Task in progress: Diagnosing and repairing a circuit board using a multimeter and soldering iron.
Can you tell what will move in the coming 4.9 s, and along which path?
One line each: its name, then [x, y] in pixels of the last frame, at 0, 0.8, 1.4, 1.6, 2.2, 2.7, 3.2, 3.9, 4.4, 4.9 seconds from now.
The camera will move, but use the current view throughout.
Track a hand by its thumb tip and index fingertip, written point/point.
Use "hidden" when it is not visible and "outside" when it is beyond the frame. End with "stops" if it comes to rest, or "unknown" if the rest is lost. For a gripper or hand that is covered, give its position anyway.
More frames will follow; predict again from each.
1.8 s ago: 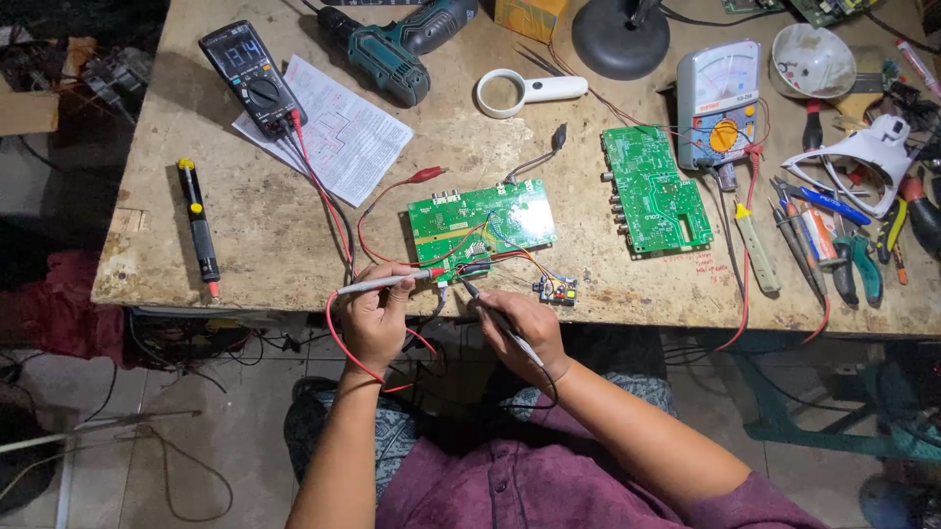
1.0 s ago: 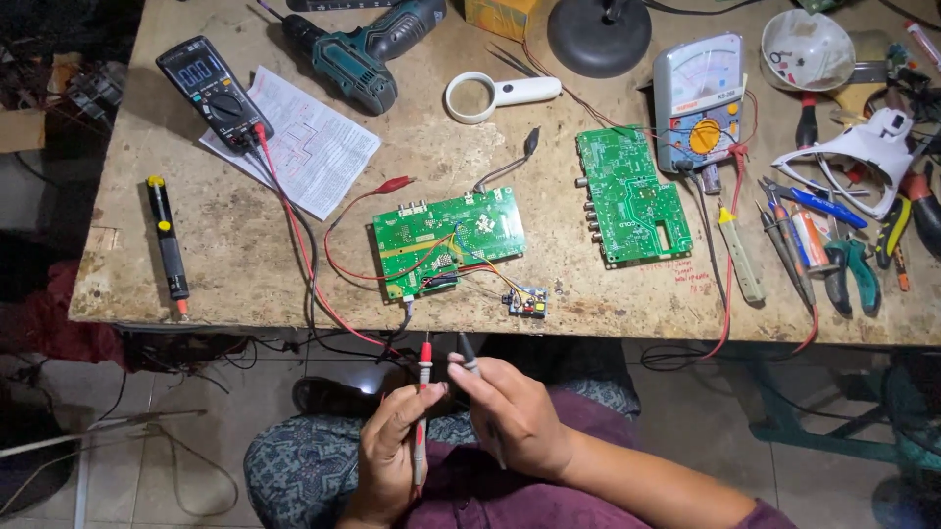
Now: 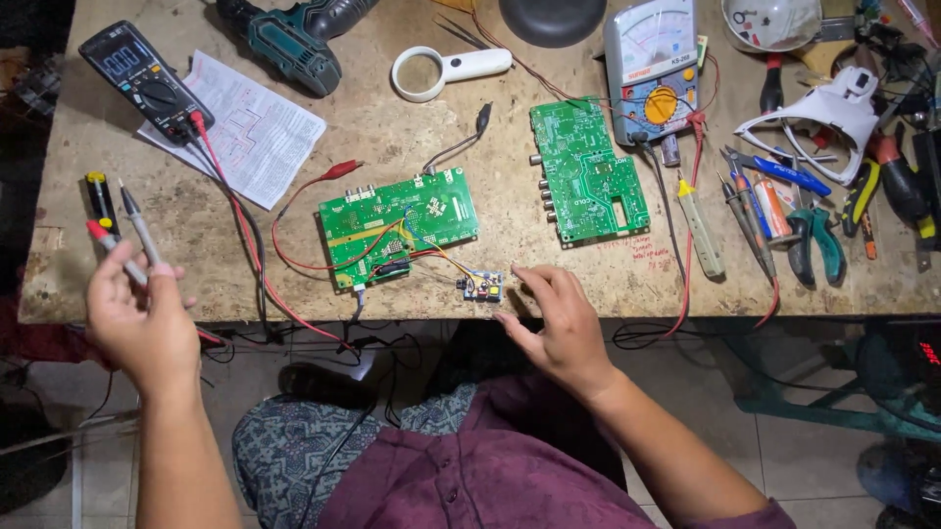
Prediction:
red-tipped multimeter probe: [118, 251] [161, 216] [168, 215] stops
black-tipped multimeter probe: [140, 225] [183, 203] [188, 202] stops
left hand: [157, 269]/[131, 245] [187, 234]/[154, 217] [194, 237]/[160, 215] [195, 236]/[160, 214] [197, 236]/[161, 213] [196, 236]/[160, 212] [199, 236]/[162, 212] [193, 230]/[161, 213] stops
right hand: [500, 314]/[516, 269] [487, 290]/[497, 266] [496, 287]/[506, 265] [498, 289]/[508, 266] [497, 287]/[510, 266] [497, 291]/[509, 269] [493, 296]/[505, 270] [491, 300]/[499, 271] [490, 303]/[496, 270] [492, 296]/[500, 264]

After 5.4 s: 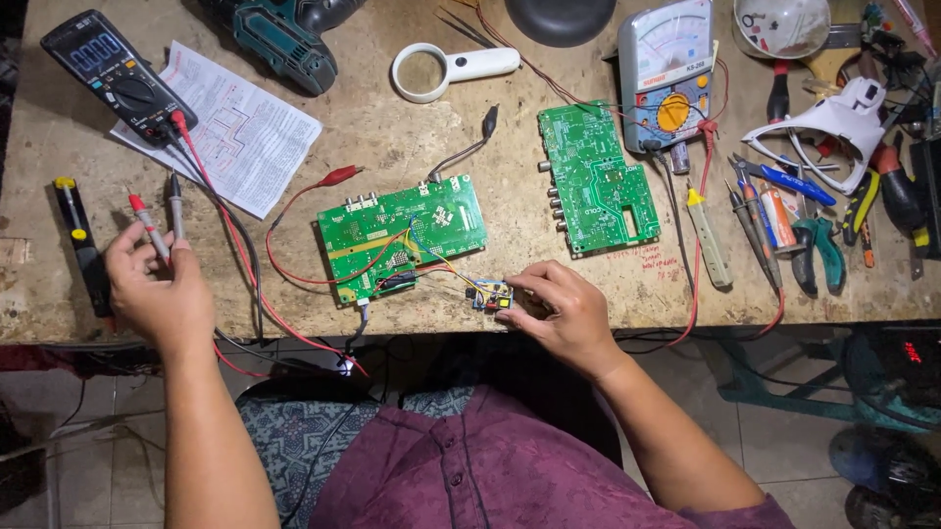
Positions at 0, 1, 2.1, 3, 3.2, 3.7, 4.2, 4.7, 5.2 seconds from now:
black-tipped multimeter probe: [176, 210] [176, 212] [177, 223] [178, 231] stops
left hand: [178, 244]/[140, 227] [178, 247]/[140, 230] [171, 250]/[145, 242] [156, 259]/[140, 247] [158, 259]/[141, 248] stops

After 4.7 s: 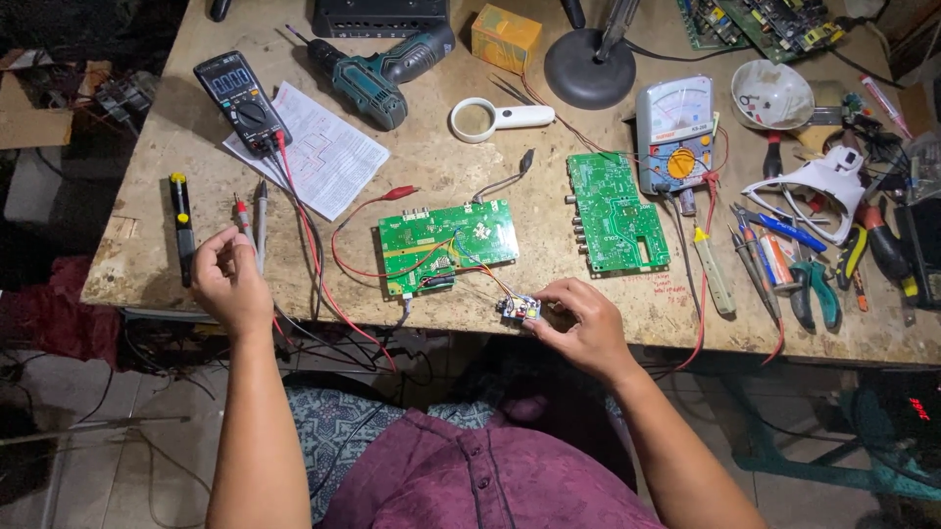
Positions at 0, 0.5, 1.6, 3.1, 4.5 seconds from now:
right hand: [526, 321]/[536, 297] [527, 320]/[535, 296] [525, 321]/[531, 296] [527, 320]/[533, 292] [603, 445]/[603, 412]

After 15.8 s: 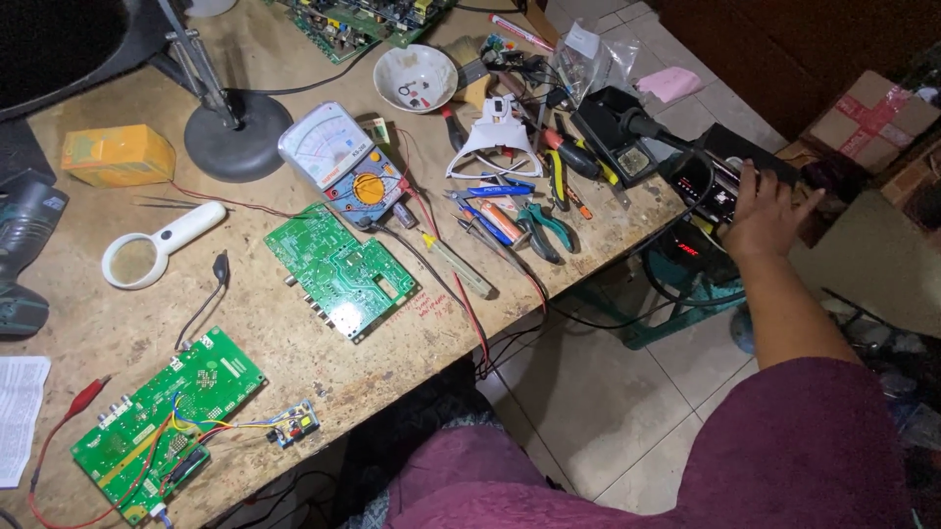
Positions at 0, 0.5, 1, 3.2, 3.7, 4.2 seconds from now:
right hand: [721, 238]/[751, 160] [729, 244]/[761, 165] [617, 398]/[639, 376] unknown

